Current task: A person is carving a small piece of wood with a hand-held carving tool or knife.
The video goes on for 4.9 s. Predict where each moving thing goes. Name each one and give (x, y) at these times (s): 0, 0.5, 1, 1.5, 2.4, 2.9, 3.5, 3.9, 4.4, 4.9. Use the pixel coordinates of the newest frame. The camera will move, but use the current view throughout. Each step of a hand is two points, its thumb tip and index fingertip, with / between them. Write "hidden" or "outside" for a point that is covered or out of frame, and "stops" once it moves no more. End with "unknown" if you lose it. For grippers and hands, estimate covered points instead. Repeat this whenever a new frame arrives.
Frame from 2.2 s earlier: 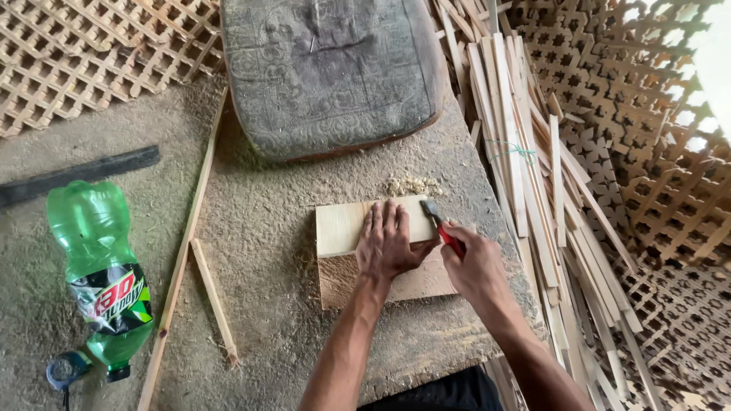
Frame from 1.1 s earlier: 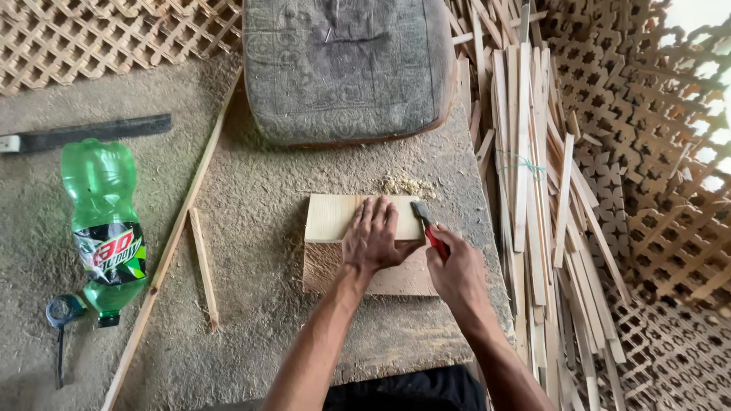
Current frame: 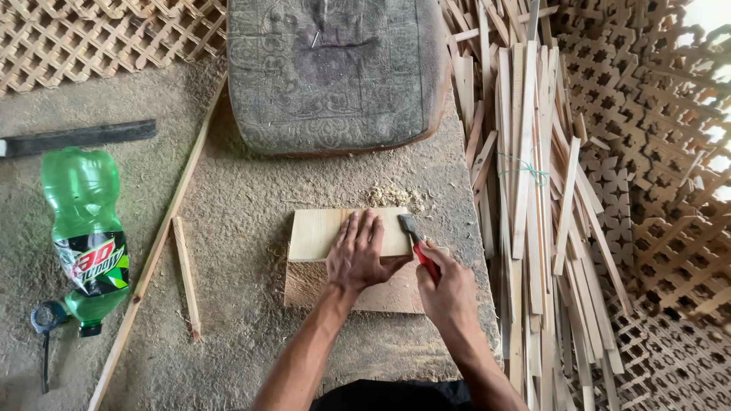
red-handled chisel: (423, 253) (419, 250) (457, 282) (458, 259) (443, 252) (436, 252) (437, 257) (433, 255) (431, 251) (431, 246)
left hand: (409, 261)/(378, 221) (407, 260)/(378, 220) (409, 261)/(380, 216) (365, 222)/(377, 215) (371, 238)/(376, 210) (374, 243)/(380, 211) (375, 244)/(380, 213) (374, 242)/(379, 212) (382, 237)/(379, 212) (369, 231)/(379, 214)
right hand: (423, 273)/(418, 255) (415, 263)/(412, 243) (462, 313)/(462, 275) (468, 284)/(457, 258) (448, 268)/(444, 257) (436, 272)/(430, 263) (432, 282)/(427, 273) (430, 288)/(426, 277) (425, 282)/(420, 266) (428, 273)/(422, 258)

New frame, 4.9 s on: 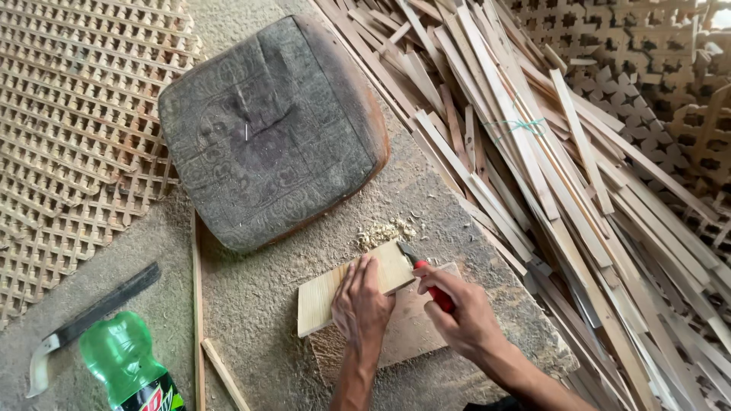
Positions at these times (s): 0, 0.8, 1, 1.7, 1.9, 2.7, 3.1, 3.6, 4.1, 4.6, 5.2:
small pale wooden board: (356, 287) (353, 286) (353, 287) (351, 288) (352, 285) (353, 288) (350, 289) (354, 287) (335, 271) (327, 247) (330, 240)
red-handled chisel: (425, 273) (419, 280) (418, 287) (415, 284) (411, 278) (410, 285) (412, 286) (422, 287) (462, 277) (471, 223) (374, 177)
left hand: (367, 279)/(369, 257) (373, 283)/(370, 257) (376, 283)/(370, 257) (375, 284)/(371, 259) (374, 279)/(371, 257) (377, 280)/(372, 257) (407, 302)/(370, 260) (413, 296)/(371, 261) (376, 254)/(364, 262) (365, 232)/(341, 245) (368, 226)/(344, 228)
right hand: (434, 302)/(422, 288) (429, 312)/(417, 304) (430, 329)/(417, 320) (430, 319)/(415, 309) (423, 309)/(412, 303) (420, 318)/(408, 309) (418, 328)/(407, 315) (429, 332)/(409, 315) (480, 307)/(472, 281) (482, 200)/(472, 200) (362, 148)/(361, 139)

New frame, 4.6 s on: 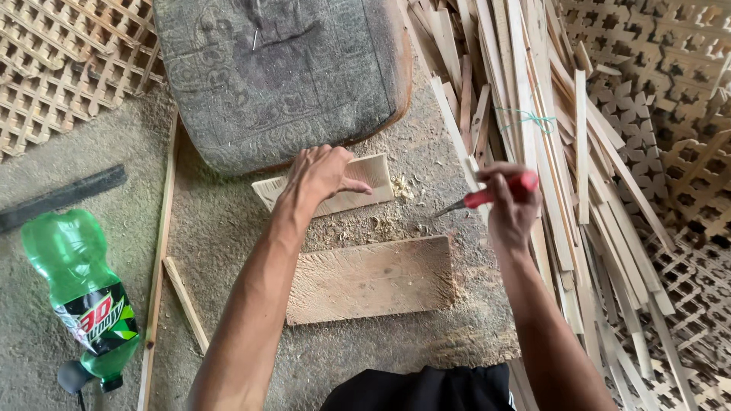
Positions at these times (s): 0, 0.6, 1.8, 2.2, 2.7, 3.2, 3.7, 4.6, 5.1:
red-handled chisel: (482, 196) (398, 123) (395, 122) (398, 119) (402, 125) (402, 123) (411, 130) (407, 152) (393, 145)
left hand: (369, 181)/(342, 189) (370, 178)/(344, 174) (378, 179)/(344, 170) (376, 187)/(343, 177) (375, 194)/(342, 180) (373, 198)/(343, 182) (378, 186)/(342, 184) (377, 196)/(337, 183) (373, 195)/(343, 199)
right hand: (502, 175)/(489, 174) (392, 87)/(397, 74) (394, 81)/(397, 69) (403, 72)/(405, 62) (412, 79)/(407, 65) (418, 79)/(416, 65) (422, 93)/(424, 75) (423, 119)/(418, 107) (404, 106)/(397, 94)

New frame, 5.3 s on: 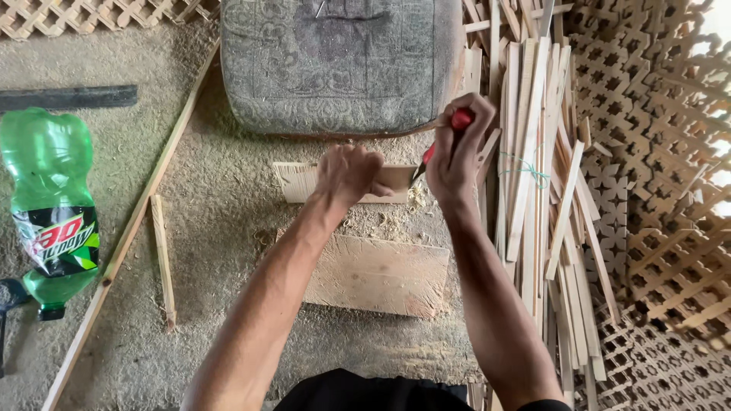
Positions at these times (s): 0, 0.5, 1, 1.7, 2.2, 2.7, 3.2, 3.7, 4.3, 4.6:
red-handled chisel: (435, 151) (427, 154) (435, 158) (442, 164) (435, 166) (428, 172) (422, 186) (437, 247) (448, 188) (434, 150)
left hand: (388, 191)/(362, 185) (397, 180)/(369, 186) (394, 193)/(366, 184) (394, 171)/(367, 188) (393, 196)/(371, 184) (397, 175)/(369, 187) (381, 192)/(372, 177) (387, 206)/(364, 192) (392, 177)/(364, 176) (387, 192)/(360, 173)
right hand: (449, 120)/(451, 107) (431, 122)/(436, 112) (450, 127)/(455, 116) (458, 140)/(467, 130) (446, 142)/(453, 132) (437, 146)/(446, 134) (429, 163)/(436, 155) (443, 275)/(461, 249) (459, 160)/(454, 170) (446, 106)/(450, 102)

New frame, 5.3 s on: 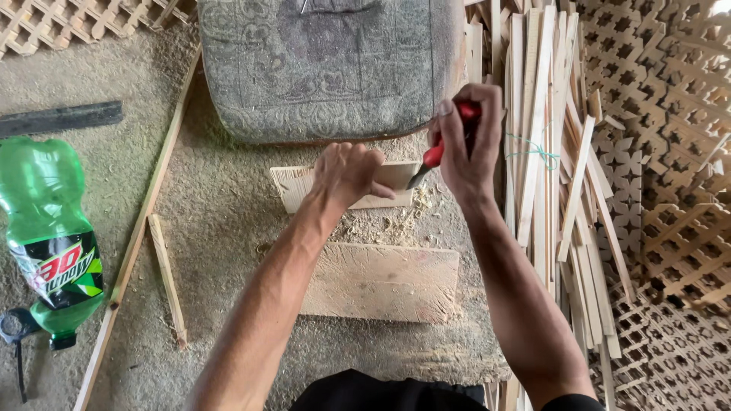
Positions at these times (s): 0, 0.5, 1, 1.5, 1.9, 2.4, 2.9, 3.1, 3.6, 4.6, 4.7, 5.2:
small pale wooden board: (344, 186) (343, 185) (344, 187) (354, 230) (359, 236) (354, 230) stops
red-handled chisel: (439, 150) (424, 163) (421, 175) (463, 246) (466, 229) (460, 248) (454, 245) (448, 236) (446, 240) (453, 255) (456, 263) (442, 269)
left hand: (393, 201)/(362, 184) (399, 190)/(366, 184) (407, 194)/(369, 188) (403, 249)/(394, 216) (390, 239)/(398, 218) (381, 228)/(388, 215) (379, 228)/(386, 218) (379, 229)/(385, 217) (379, 228)/(387, 216) (408, 270)/(384, 218) (402, 262)/(380, 217) (403, 259)/(381, 218)
right hand: (448, 103)/(451, 100) (428, 123)/(428, 120) (411, 173)/(417, 160) (467, 272)/(477, 256) (496, 227)/(481, 242) (474, 301)/(461, 311) (477, 295)/(464, 306) (464, 282)/(453, 292) (460, 285)/(449, 294) (459, 281)/(454, 247) (468, 282)/(462, 253) (447, 296)/(442, 269)

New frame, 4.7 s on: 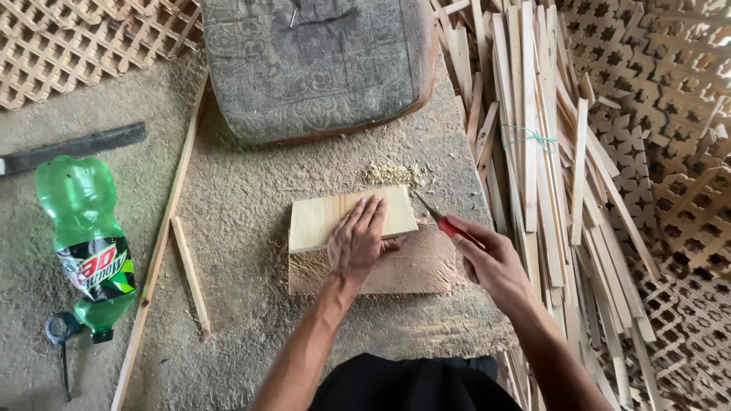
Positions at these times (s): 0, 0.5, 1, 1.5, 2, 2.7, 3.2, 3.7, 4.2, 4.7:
red-handled chisel: (447, 226) (434, 232) (430, 227) (426, 226) (425, 230) (421, 237) (421, 225) (427, 235) (420, 228) (422, 215)
left hand: (403, 243)/(379, 204) (405, 240)/(380, 205) (382, 226)/(381, 204) (382, 220)/(383, 201) (379, 220)/(386, 202) (391, 224)/(386, 205) (385, 221)/(385, 202) (379, 219)/(383, 202) (378, 225)/(385, 208) (378, 216)/(385, 201)
right hand: (458, 240)/(452, 218) (440, 256)/(434, 234) (433, 250)/(426, 229) (430, 251)/(419, 227) (426, 256)/(415, 229) (418, 264)/(409, 239) (420, 245)/(409, 221) (429, 256)/(414, 235) (419, 246)/(406, 225) (416, 237)/(409, 217)

